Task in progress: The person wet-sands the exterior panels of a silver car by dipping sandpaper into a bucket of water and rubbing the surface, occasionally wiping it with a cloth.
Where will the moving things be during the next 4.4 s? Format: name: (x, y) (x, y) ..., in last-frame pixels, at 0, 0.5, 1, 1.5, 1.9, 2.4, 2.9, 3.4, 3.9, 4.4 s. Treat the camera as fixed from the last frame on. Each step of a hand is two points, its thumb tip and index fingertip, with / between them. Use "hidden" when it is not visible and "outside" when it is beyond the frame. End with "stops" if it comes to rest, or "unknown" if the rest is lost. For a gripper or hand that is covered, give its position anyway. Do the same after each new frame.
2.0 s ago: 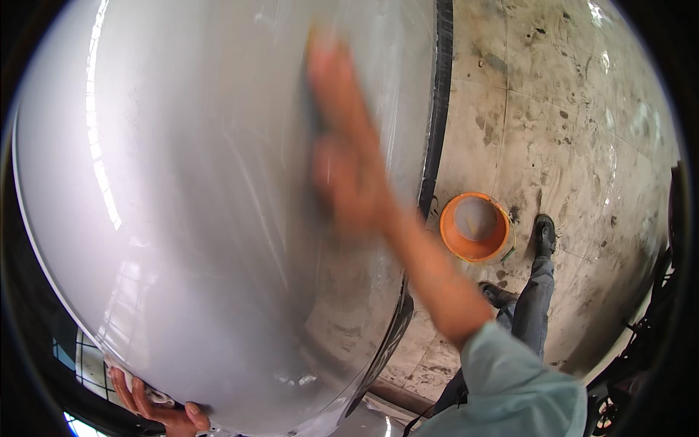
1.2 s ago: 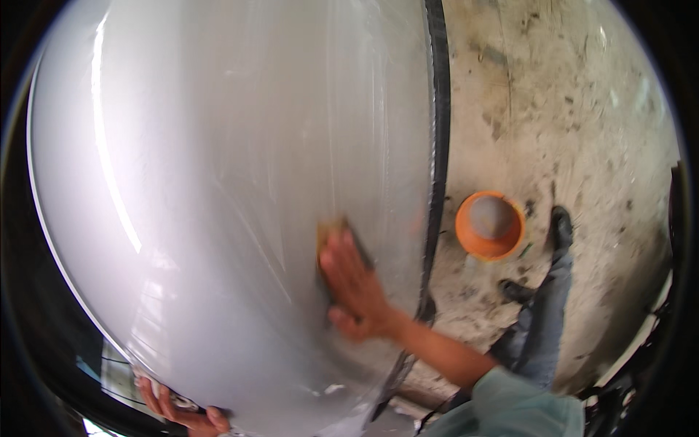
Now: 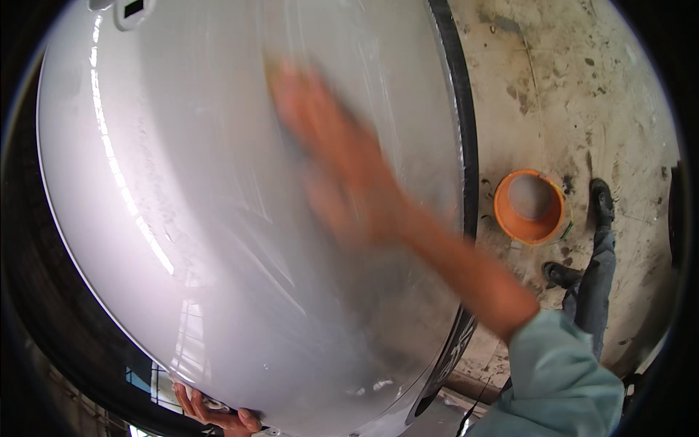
yellow and grey sandpaper sheet: (297, 96) (285, 107) (278, 194) (180, 6) (320, 295) (371, 292) (396, 305) (399, 295) (376, 264) (582, 106)
white cloth: (205, 402) (207, 398) (212, 402) (207, 401) (205, 397) (201, 393) (197, 385) (194, 401) (201, 393) (206, 378)
left hand: (242, 404)/(193, 388) (247, 405)/(197, 387) (255, 415)/(208, 396) (257, 418)/(208, 401) (255, 413)/(204, 395) (240, 400)/(186, 382) (236, 403)/(180, 377) (232, 410)/(177, 390) (238, 403)/(187, 384) (258, 404)/(215, 387)
right hand: (316, 153)/(291, 70) (310, 155)/(282, 76) (289, 240)/(233, 169) (221, 90)/(174, 7) (335, 351)/(295, 312) (366, 324)/(358, 276) (374, 325)/(375, 282) (383, 318)/(382, 280) (366, 293)/(358, 244) (585, 92)/(563, 88)

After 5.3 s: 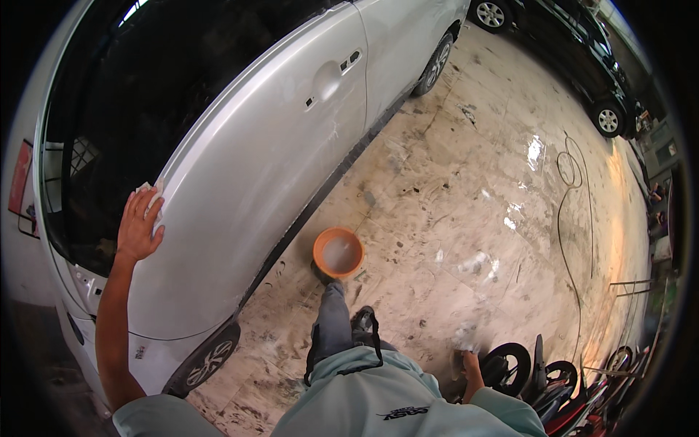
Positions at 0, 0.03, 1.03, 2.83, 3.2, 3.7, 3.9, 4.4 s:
yellow and grey sandpaper sheet: (460, 361) (462, 360) (467, 233) hidden hidden hidden (341, 241) (340, 231)
white cloth: (147, 194) (146, 196) (236, 199) (358, 249) hidden hidden hidden hidden
left hand: (157, 228)/(159, 201) (156, 228)/(158, 202) (225, 206)/(213, 200) (365, 238)/(349, 237) (360, 241)/(349, 242) (353, 244)/(349, 242) (342, 240)/(338, 239) (309, 303)/(300, 299)
right hand: (465, 351)/(463, 353) (466, 349)/(464, 352) (474, 226)/(471, 228) (347, 225)/(342, 220) (340, 225)/(337, 221) (340, 224)/(338, 222) (342, 228)/(334, 226) (342, 228)/(340, 227)

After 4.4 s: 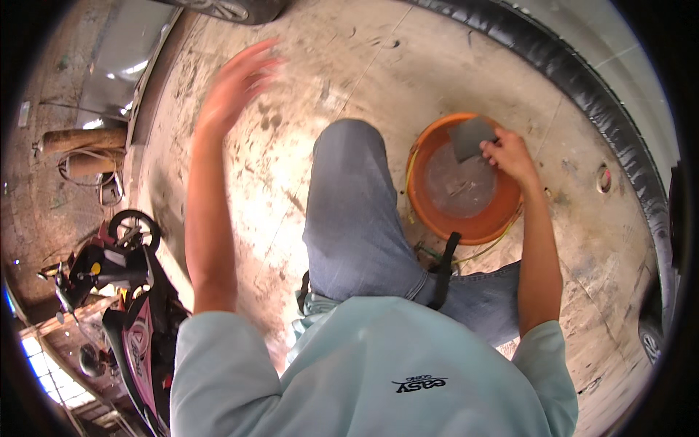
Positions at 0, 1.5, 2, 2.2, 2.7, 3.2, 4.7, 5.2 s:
yellow and grey sandpaper sheet: (471, 139) (449, 143) (460, 148) (461, 148) (459, 157) (452, 140) hidden hidden
left hand: (241, 73)/(260, 54) (285, 258)/(294, 248) (338, 270)/(347, 259) (378, 264)/(389, 251) (462, 151)/(456, 131) (452, 162)/(453, 135) unknown
right hand: (480, 143)/(480, 137) (453, 139)/(461, 146) (463, 147)/(470, 147) (464, 146)/(470, 147) (469, 146)/(471, 150) (462, 143)/(457, 138) (498, 124)/(499, 119) (493, 124)/(494, 119)

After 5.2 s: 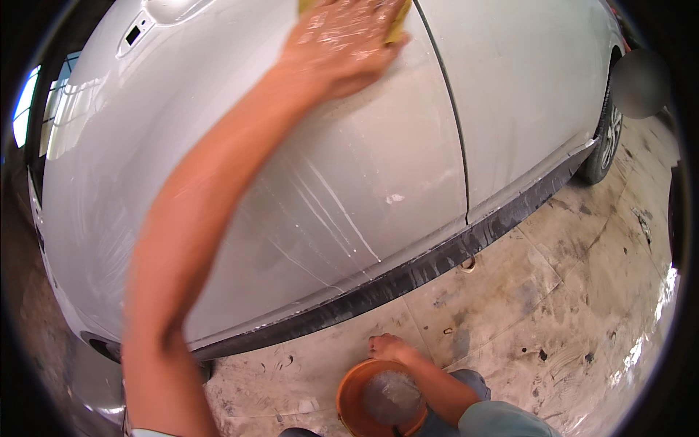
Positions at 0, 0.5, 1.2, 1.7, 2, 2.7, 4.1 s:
yellow and grey sandpaper sheet: (355, 11) (276, 84) (361, 73) (269, 139) (333, 91) (337, 0) (357, 76)
left hand: (385, 38)/outside (312, 117)/(351, 60) (369, 141)/(405, 72) (306, 174)/(328, 107) (363, 142)/(388, 72) (402, 36)/outside (395, 107)/(410, 47)
right hand: (371, 353)/(372, 348) (370, 359)/(371, 356) (370, 361)/(371, 358) (369, 365)/(369, 362) (376, 362)/(375, 357) stops

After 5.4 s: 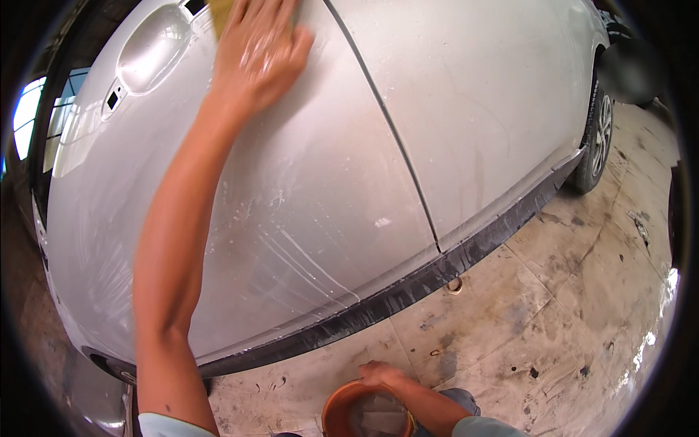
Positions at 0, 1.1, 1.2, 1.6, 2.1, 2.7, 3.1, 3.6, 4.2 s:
yellow and grey sandpaper sheet: (235, 13) (230, 8) (243, 31) (255, 36) (287, 32) (320, 56) (326, 69) (241, 172) (324, 124)
left hand: (283, 48)/outside (310, 13)/outside (300, 39)/outside (297, 60)/outside (324, 85)/(342, 21) (333, 113)/(357, 51) (305, 155)/(352, 81) (266, 214)/(293, 149) (322, 187)/(356, 120)

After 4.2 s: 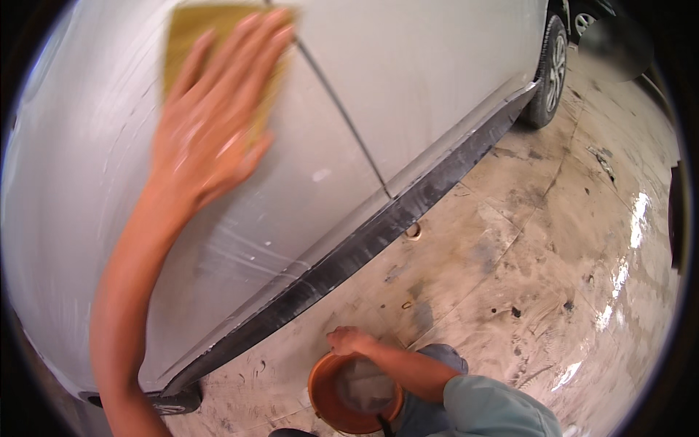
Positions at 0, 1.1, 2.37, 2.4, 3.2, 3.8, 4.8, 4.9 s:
yellow and grey sandpaper sheet: (224, 63) (122, 162) (211, 33) (217, 31) (211, 12) (197, 31) (153, 85) (141, 4)
left hand: (236, 141)/(261, 48) (168, 191)/(171, 108) (245, 75)/(261, 0) (239, 79)/(257, 3) (236, 86)/outside (221, 99)/(249, 7) (193, 106)/(201, 19) (181, 46)/outside

